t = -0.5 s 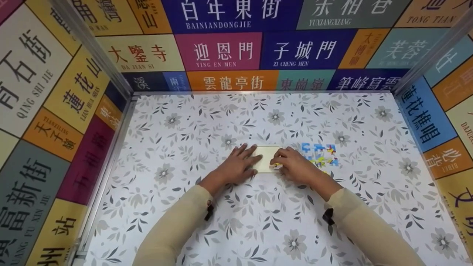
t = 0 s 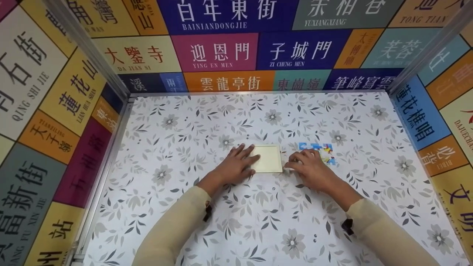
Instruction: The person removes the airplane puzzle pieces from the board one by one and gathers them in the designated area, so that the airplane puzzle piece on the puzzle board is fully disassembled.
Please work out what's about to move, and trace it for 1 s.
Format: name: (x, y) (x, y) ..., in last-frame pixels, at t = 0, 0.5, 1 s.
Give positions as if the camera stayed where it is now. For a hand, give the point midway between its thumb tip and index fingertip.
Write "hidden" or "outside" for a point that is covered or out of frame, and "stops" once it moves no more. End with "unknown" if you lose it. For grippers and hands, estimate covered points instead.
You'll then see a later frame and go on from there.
small colorful jigsaw puzzle piece: (291, 166) (315, 169) (333, 174)
right hand: (295, 165) (318, 167) (336, 170)

